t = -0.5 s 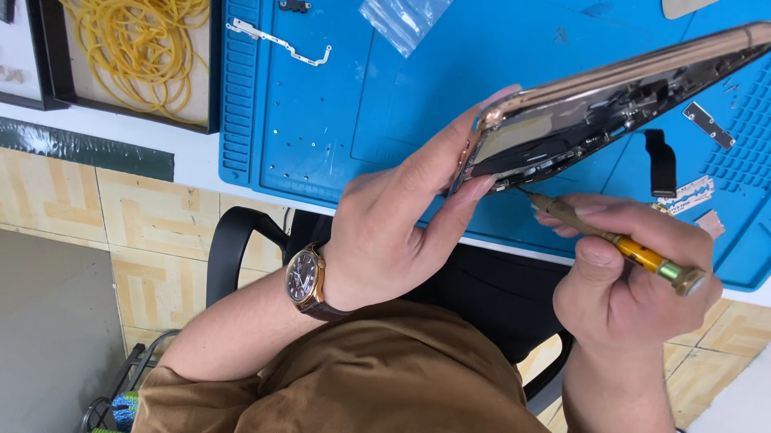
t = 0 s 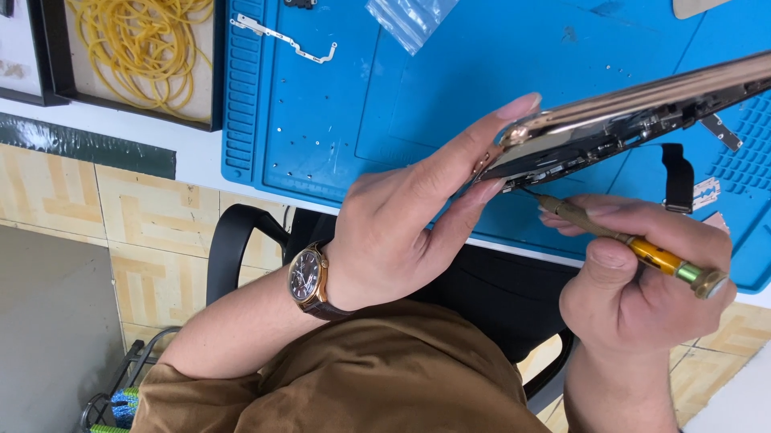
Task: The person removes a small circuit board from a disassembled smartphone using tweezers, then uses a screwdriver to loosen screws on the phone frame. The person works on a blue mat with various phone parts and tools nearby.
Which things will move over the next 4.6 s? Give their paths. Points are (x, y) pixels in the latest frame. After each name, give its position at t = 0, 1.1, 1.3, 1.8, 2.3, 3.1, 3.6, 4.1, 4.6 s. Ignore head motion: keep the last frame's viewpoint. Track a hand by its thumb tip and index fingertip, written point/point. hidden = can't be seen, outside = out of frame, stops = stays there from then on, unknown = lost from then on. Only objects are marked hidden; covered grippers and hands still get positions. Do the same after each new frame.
gold smartphone frame: (620, 120) (617, 128) (604, 131) (585, 108) (583, 106) (589, 105) (586, 106) (579, 96) (576, 91)
yellow and brass precision screwdriver: (626, 243) (604, 232) (604, 226) (603, 193) (616, 182) (607, 196) (617, 200) (648, 219) (625, 210)
left hand: (489, 180)/(504, 123) (492, 174)/(515, 126) (489, 164)/(509, 113) (490, 156)/(503, 101) (493, 157)/(504, 100) (494, 156)/(503, 96) (507, 153)/(517, 90) (492, 164)/(494, 102) (490, 165)/(487, 105)
right hand: (605, 244)/(617, 210) (574, 238)/(596, 204) (569, 228)/(577, 202) (576, 179)/(578, 182) (590, 179)/(607, 193) (582, 184)/(629, 185) (598, 189)/(627, 188) (631, 211)/(660, 197) (611, 195)/(631, 203)

